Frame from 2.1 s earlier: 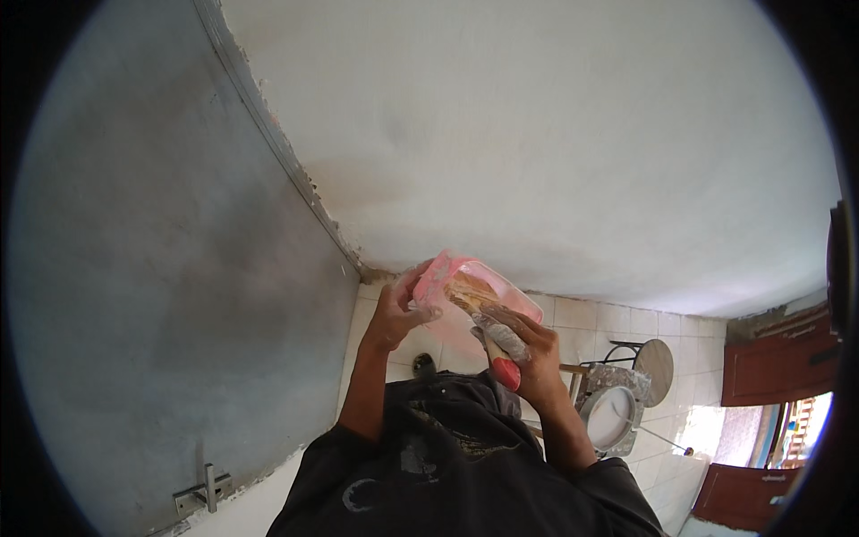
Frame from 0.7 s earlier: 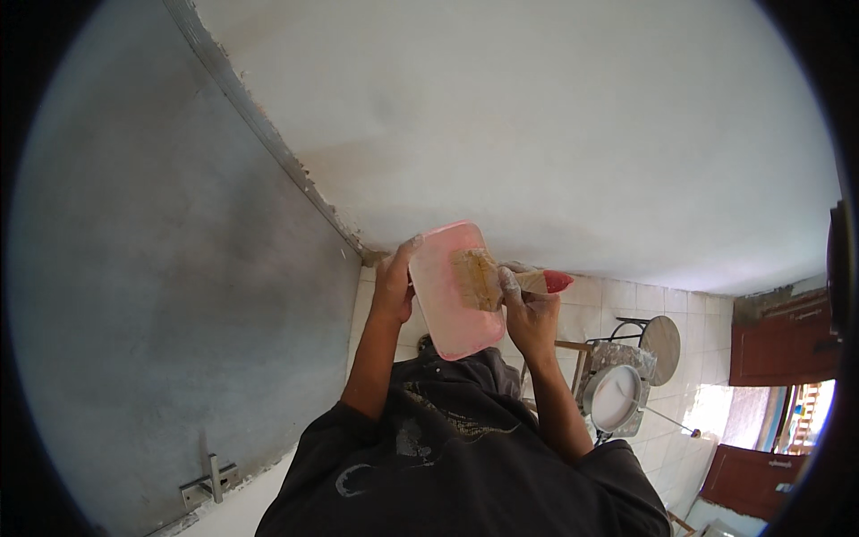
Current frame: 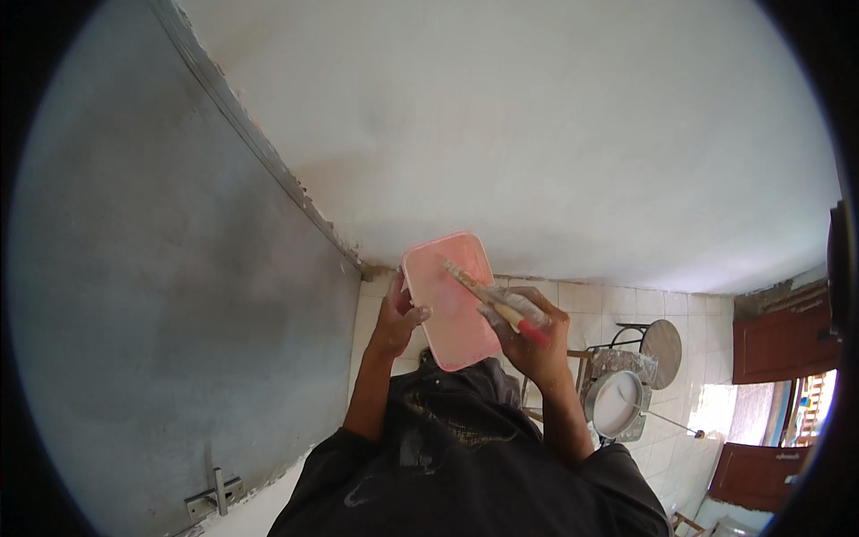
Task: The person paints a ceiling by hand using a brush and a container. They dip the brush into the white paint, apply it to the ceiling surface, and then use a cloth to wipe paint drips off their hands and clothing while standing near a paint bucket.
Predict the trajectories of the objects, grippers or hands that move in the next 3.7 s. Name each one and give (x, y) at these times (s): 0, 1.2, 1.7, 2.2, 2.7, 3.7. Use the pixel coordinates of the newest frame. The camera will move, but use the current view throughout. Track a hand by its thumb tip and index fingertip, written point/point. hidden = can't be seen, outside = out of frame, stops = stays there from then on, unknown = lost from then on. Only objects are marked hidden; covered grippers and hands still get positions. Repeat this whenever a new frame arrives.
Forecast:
pink plastic container: (455, 301) (451, 314) (450, 313) (447, 310) (448, 309) (438, 312)
wide paintbrush with red-tipped handle: (489, 297) (472, 320) (473, 313) (472, 305) (465, 308) (461, 325)
left hand: (428, 310)/(415, 261) (417, 312)/(415, 262) (419, 316)/(411, 261) (419, 317)/(410, 257) (415, 317)/(415, 260) (401, 313)/(411, 265)
right hand: (493, 313)/(494, 296) (486, 360)/(472, 333) (485, 355)/(471, 325) (486, 348)/(475, 320) (470, 344)/(460, 313) (477, 360)/(462, 331)

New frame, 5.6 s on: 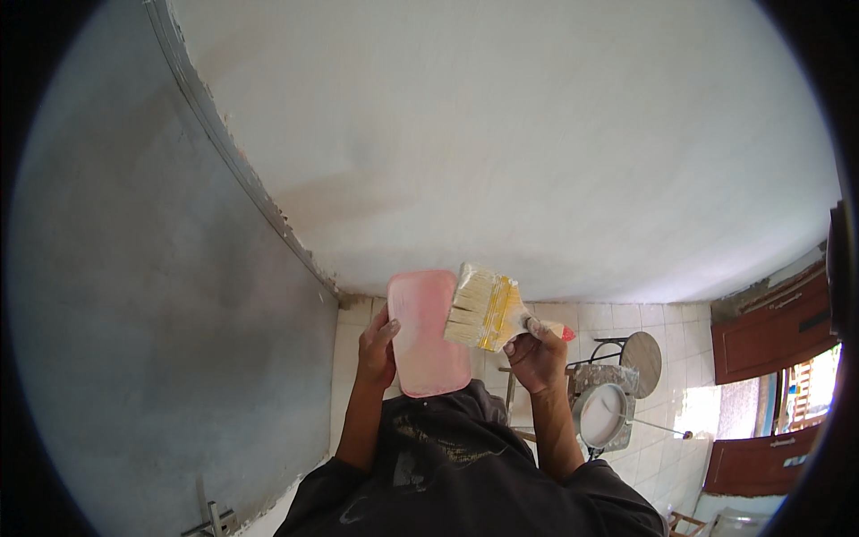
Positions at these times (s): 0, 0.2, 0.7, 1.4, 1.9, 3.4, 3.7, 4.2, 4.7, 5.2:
pink plastic container: (428, 333) (419, 335) (416, 329) (410, 324) (406, 334) (377, 334) (376, 329) (367, 320) (350, 317) (349, 320)
wide paintbrush with red-tipped handle: (507, 317) (497, 315) (511, 308) (600, 138) (652, 25) (617, 20) (470, 136) (453, 142) outside outside
left hand: (395, 324)/(402, 300) (386, 327)/(396, 301) (380, 321)/(403, 310) (374, 320)/(394, 304) (369, 325)/(389, 315) (340, 321)/(364, 312) (340, 312)/(366, 303) (333, 311)/(358, 300) (317, 318)/(331, 294) (314, 318)/(333, 298)
right hand: (537, 322)/(523, 315) (523, 323)/(517, 310) (533, 307)/(510, 295) (604, 157)/(607, 142) (640, 59)/(651, 36) (597, 54)/(609, 30) (479, 154)/(471, 128) (459, 174)/(446, 147) outside (499, 19)/outside

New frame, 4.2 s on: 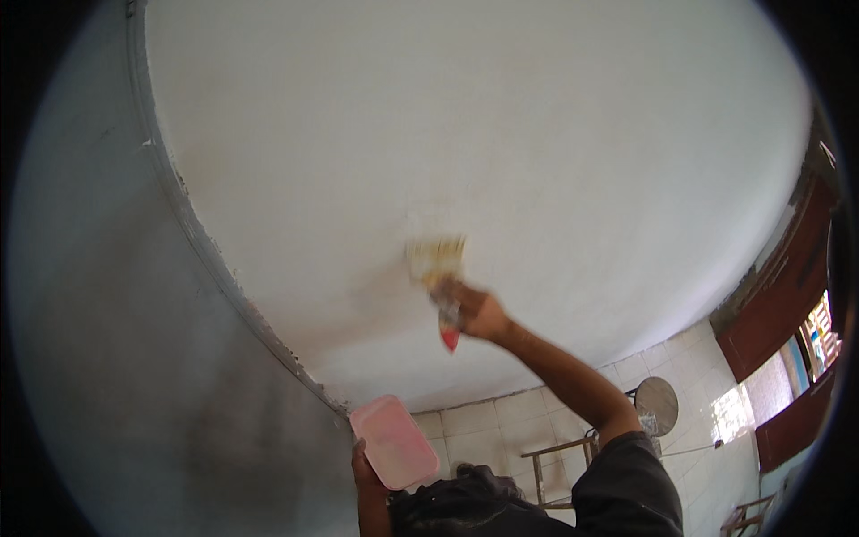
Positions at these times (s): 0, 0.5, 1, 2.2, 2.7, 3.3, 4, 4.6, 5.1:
pink plastic container: (393, 443) (378, 444) (376, 445) (341, 453) (324, 458) (327, 464) (325, 461) (324, 461) (341, 459)
wide paintbrush with red-tipped handle: (442, 283) (506, 98) (445, 157) (350, 274) (345, 199) (331, 148) (291, 120) (254, 6) (233, 3)
left hand: (361, 440)/(381, 428) (349, 448)/(356, 426) (345, 448)/(357, 428) (311, 454)/(325, 436) (294, 460)/(306, 441) (295, 464)/(311, 446) (294, 464)/(306, 444) (292, 460)/(304, 442) (309, 459)/(323, 448)
right hand: (451, 309)/(437, 290) (498, 143)/(498, 116) (466, 178)/(454, 161) (368, 273)/(355, 262) (355, 236)/(335, 209) (337, 200)/(322, 170) (300, 162)/(286, 133) (259, 45)/(250, 29) (254, 13)/(245, 4)

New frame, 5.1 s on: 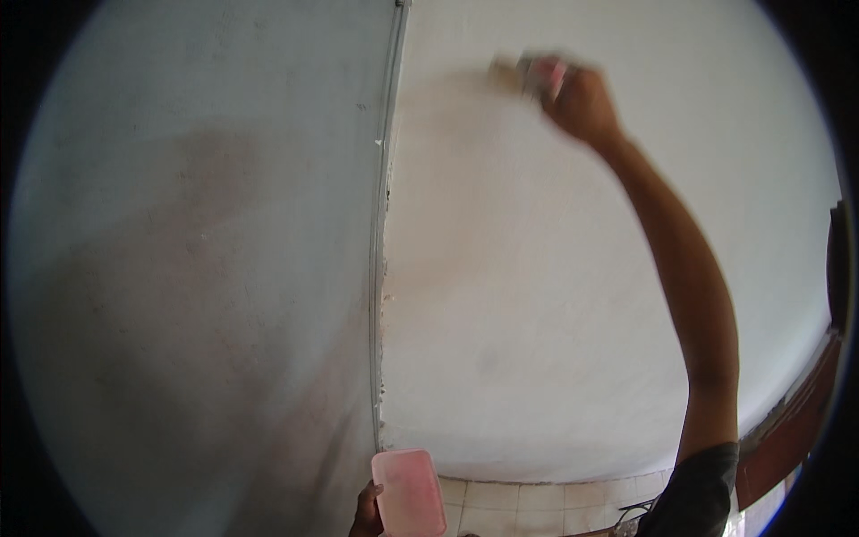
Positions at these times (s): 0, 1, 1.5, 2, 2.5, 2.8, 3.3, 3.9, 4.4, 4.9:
pink plastic container: (408, 494) (410, 495) (411, 494) (438, 476) (449, 484) (448, 495) (440, 489) (434, 492) (441, 497) (448, 498)
wide paintbrush with red-tipped handle: (528, 74) (547, 296) (493, 451) (544, 464) (475, 489) (463, 486) (467, 497) (458, 512) (450, 489) (462, 490)
left hand: (376, 485)/(392, 479) (382, 485)/(399, 474) (379, 484)/(396, 475) (408, 467)/(415, 450) (425, 487)/(421, 453) (428, 505)/(424, 460) (416, 494)/(415, 457) (413, 496)/(407, 456) (416, 497)/(418, 463) (420, 496)/(421, 460)
right hand: (544, 97)/(536, 82) (538, 333)/(542, 307) (492, 458)/(493, 450) (563, 466)/(559, 459) (474, 514)/(472, 490) (462, 516)/(453, 492) (479, 524)/(465, 502) outside/(455, 517) (455, 522)/(444, 500) (464, 519)/(457, 497)

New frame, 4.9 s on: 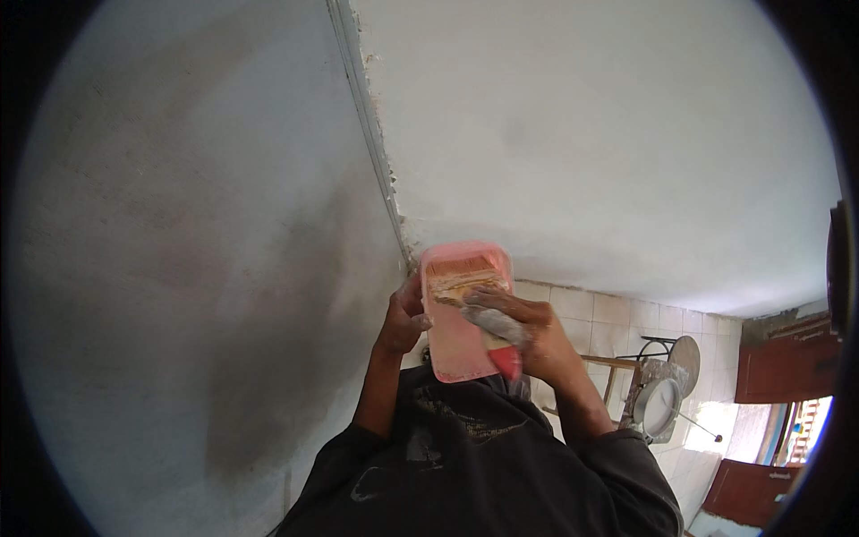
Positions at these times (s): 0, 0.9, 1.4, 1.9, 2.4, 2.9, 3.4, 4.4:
pink plastic container: (467, 311) (453, 307) (462, 312) (455, 306) (463, 308) (451, 297) (464, 298) (447, 297)
wide paintbrush with red-tipped handle: (481, 303) (463, 319) (477, 304) (498, 347) (471, 317) (534, 295) (516, 297) (462, 305)
left hand: (432, 311)/(434, 261) (426, 313)/(426, 262) (425, 316)/(432, 264) (422, 309)/(425, 262) (433, 314)/(435, 262) (417, 295)/(420, 258) (432, 298)/(428, 263) (418, 311)/(422, 268)
right hand: (485, 346)/(474, 316) (476, 362)/(457, 338) (477, 346)/(467, 315) (508, 376)/(496, 350) (476, 356)/(464, 332) (547, 303)/(547, 293) (524, 304)/(531, 293) (471, 310)/(480, 300)

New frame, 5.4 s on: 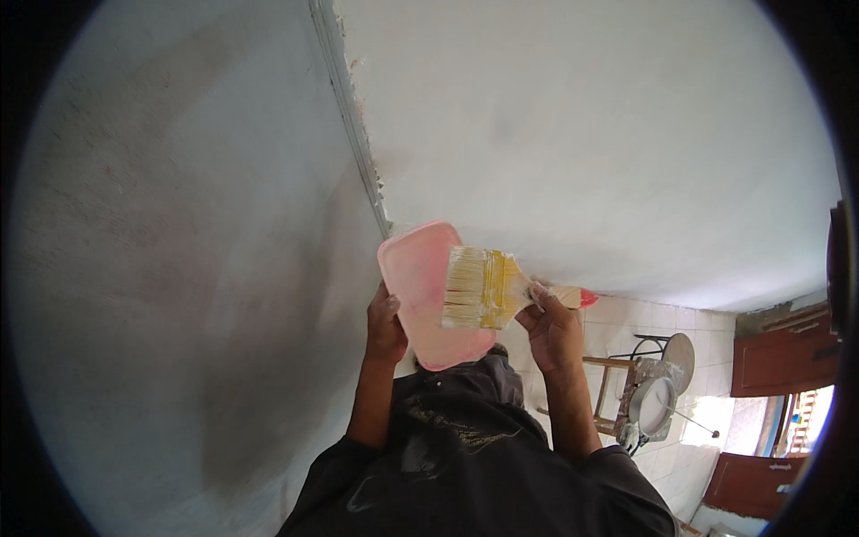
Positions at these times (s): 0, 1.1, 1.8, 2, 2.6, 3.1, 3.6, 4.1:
pink plastic container: (435, 295) (457, 311) (456, 305) (460, 306) (447, 297) (427, 302) (436, 296) (442, 291)
wide paintbrush with red-tipped handle: (511, 290) (500, 301) (546, 290) (545, 290) (614, 158) (641, 15) (565, 48) (577, 89)
left hand: (399, 296)/(410, 268) (433, 306)/(418, 274) (436, 306)/(417, 275) (433, 303)/(419, 276) (415, 296)/(405, 280) (394, 304)/(386, 289) (405, 297)/(396, 279) (408, 293)/(399, 276)
right hand: (537, 289)/(528, 281) (496, 313)/(501, 300) (556, 298)/(559, 286) (572, 293)/(565, 284) (615, 174)/(624, 156) (642, 51)/(644, 16) (588, 76)/(577, 56) (576, 116)/(567, 90)

